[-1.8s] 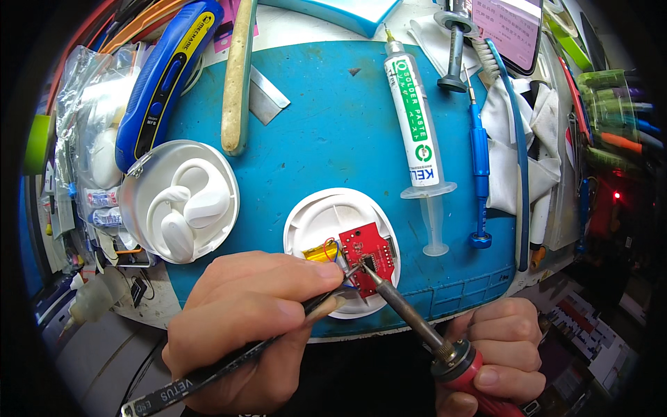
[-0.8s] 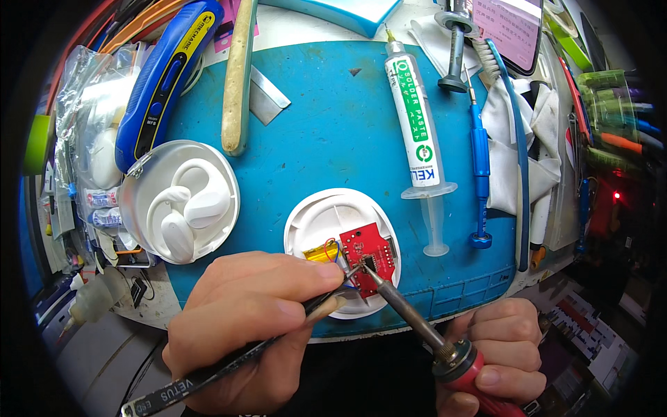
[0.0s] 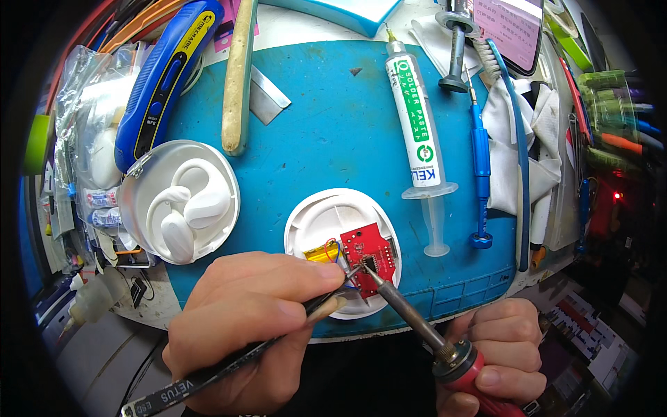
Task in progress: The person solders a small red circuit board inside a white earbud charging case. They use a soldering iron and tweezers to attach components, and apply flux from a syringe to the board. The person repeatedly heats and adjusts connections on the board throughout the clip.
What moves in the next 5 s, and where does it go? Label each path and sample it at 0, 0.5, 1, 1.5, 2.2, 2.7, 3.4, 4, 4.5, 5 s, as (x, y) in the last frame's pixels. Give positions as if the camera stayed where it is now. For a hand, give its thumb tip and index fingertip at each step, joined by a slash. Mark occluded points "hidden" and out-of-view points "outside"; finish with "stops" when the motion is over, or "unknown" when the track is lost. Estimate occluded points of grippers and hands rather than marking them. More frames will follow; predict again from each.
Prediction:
red-handled soldering iron: (452, 357) (465, 364) (484, 358) (462, 286) (459, 278) (442, 265) (443, 271) (485, 323) (503, 341) (471, 368)
black tweezers: (242, 357) (242, 357) (235, 351) (184, 342) (187, 304) (166, 344) (183, 369) (228, 361) (227, 364) (248, 366)
white case base with red circuit board: (343, 251) (343, 251) (343, 251) (343, 251) (356, 247) (343, 236) (343, 248) (335, 255) (332, 252) (344, 246)
left hand: (314, 301)/(269, 301) (315, 301)/(267, 301) (308, 312)/(256, 303) (267, 271)/(206, 246) (266, 242)/(222, 221) (224, 290)/(172, 275) (251, 324)/(197, 306) (284, 323)/(236, 313) (255, 332)/(206, 321) (296, 325)/(254, 329)
right hand: (446, 403)/(483, 373) (463, 411)/(496, 377) (480, 411)/(516, 369) (356, 320)/(398, 308) (385, 289)/(422, 295) (387, 282)/(401, 279) (334, 313)/(393, 271) outside/(517, 369) (491, 410)/(539, 359) (478, 413)/(505, 377)

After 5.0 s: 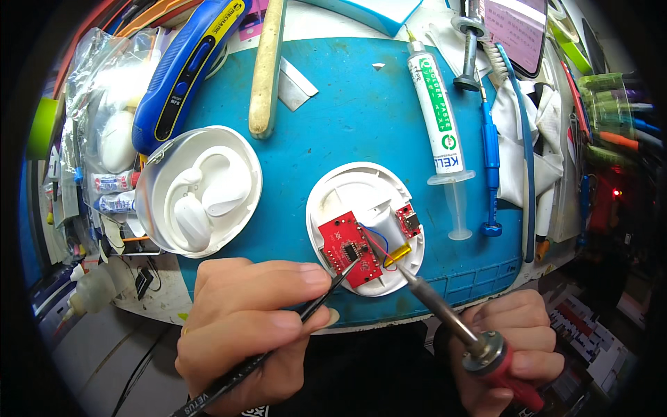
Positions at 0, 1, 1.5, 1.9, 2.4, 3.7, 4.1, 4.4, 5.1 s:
red-handled soldering iron: (483, 352) (460, 341) (458, 343) (462, 343) (462, 343) hidden hidden hidden hidden
black tweezers: (266, 352) (268, 344) (265, 345) (257, 346) (260, 345) (184, 288) (189, 296) (202, 303) (199, 323)
solder paste syringe: (442, 127) (442, 127) (442, 127) (442, 127) (442, 127) (442, 127) (442, 127) (442, 127) (594, 281)
left hand: (314, 310)/(275, 312) (308, 303)/(272, 299) (308, 303)/(271, 300) (305, 304)/(262, 301) (312, 304)/(268, 301) (211, 273)/(189, 254) (233, 276)/(197, 263) (244, 288)/(201, 275) (259, 298)/(202, 290)
right hand: (490, 398)/(517, 360) (466, 392)/(494, 354) stops

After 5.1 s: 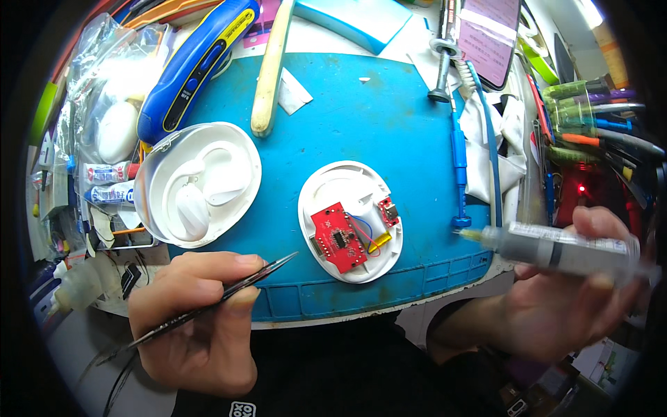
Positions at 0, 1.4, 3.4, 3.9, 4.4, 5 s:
black tweezers: (193, 313) (213, 317) stops
solder paste syringe: (561, 252) (453, 314) (445, 311) (436, 302) (422, 294) (421, 295)
left hand: (251, 289)/(197, 278) (252, 304)/(205, 289) stops
right hand: (587, 318)/(601, 245) (473, 270)/(408, 297) (460, 309)/(472, 335) (437, 327)/(454, 407) (459, 305)/(445, 361) (445, 286)/(454, 406)

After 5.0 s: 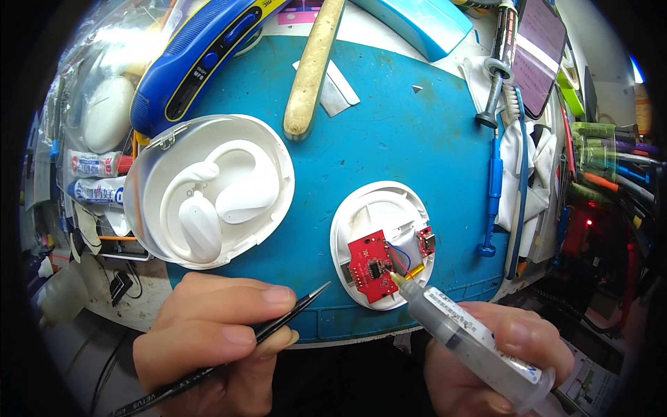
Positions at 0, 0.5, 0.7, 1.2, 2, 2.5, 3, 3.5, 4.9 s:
black tweezers: (231, 353) (231, 354) (230, 354) (231, 354) (211, 355) (246, 367) (270, 372) (244, 359) (257, 359)
solder paste syringe: (476, 347) (478, 346) (477, 346) (477, 348) (539, 311) (484, 274) (471, 262) (464, 251) (441, 244)
left hand: (274, 331)/(222, 324) (277, 330)/(220, 322) (277, 329)/(219, 323) (273, 328)/(219, 323) (282, 326)/(224, 316) (317, 333)/(262, 331) (313, 335)/(290, 347) (313, 339)/(250, 314) (328, 334)/(286, 317)
right hand: (471, 319)/outside (470, 321)/outside (466, 359)/outside (473, 398)/outside (562, 358)/(595, 311) (468, 308)/(499, 329) (463, 291)/(477, 288) (442, 282)/(477, 276) (373, 312)/(367, 305)

